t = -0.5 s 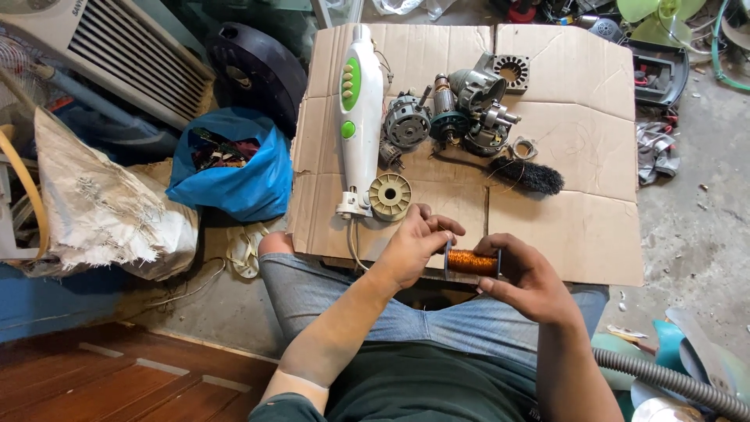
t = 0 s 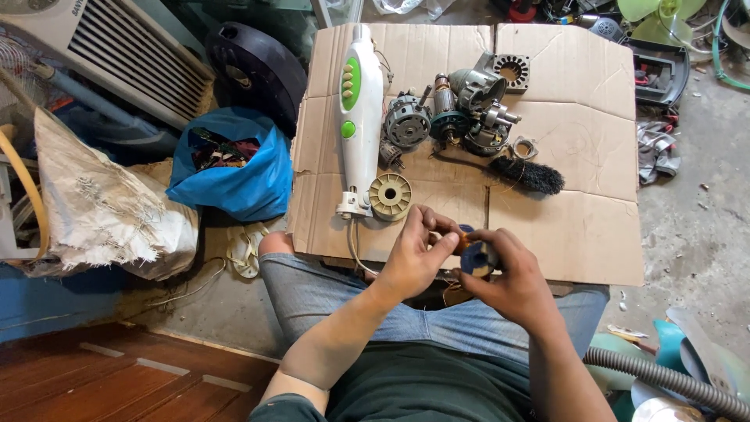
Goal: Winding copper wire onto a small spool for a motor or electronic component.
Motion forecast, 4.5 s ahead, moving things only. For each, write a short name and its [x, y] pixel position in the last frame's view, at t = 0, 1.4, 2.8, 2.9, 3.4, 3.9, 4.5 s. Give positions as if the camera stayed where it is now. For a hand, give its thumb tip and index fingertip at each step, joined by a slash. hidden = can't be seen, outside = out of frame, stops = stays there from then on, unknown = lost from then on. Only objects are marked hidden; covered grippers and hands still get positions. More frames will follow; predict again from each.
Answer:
blue spool of copper wire: [473, 251] [489, 240] [542, 223] [543, 224] [564, 234] [570, 232] [470, 249]
left hand: [456, 238]/[434, 226] [431, 224]/[407, 217] [452, 246]/[418, 211] [452, 248]/[417, 213] [445, 240]/[409, 211] [450, 229]/[414, 194] [474, 279]/[466, 236]
right hand: [456, 274]/[468, 238] [496, 236]/[506, 206] [559, 236]/[559, 203] [560, 239]/[561, 206] [589, 251]/[573, 219] [591, 249]/[589, 215] [472, 263]/[496, 203]

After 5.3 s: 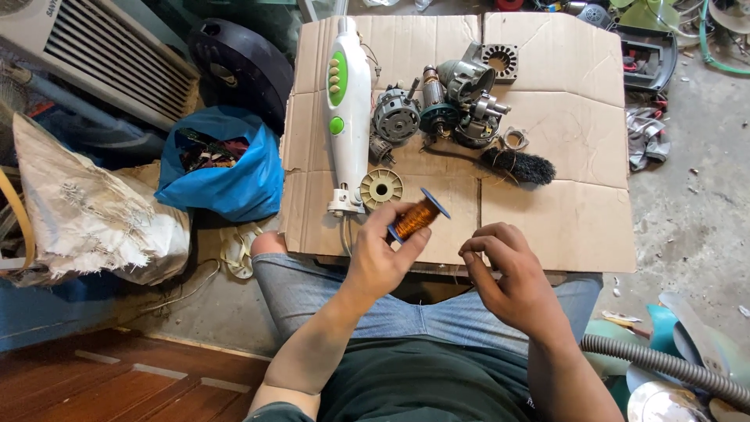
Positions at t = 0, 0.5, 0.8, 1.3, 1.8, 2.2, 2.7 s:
blue spool of copper wire: [416, 218] [427, 266] [402, 232] [404, 242] [420, 257] [409, 259] [427, 249]
left hand: [432, 233]/[419, 207] [437, 289]/[439, 257] [390, 236]/[403, 218] [386, 238]/[413, 224] [403, 259]/[422, 235] [394, 262]/[407, 238] [412, 249]/[430, 229]
right hand: [466, 250]/[461, 253] [462, 251]/[454, 246] [456, 261]/[451, 231] [464, 256]/[464, 251] [455, 261]/[460, 261] [456, 258]/[451, 255] [455, 251]/[451, 248]

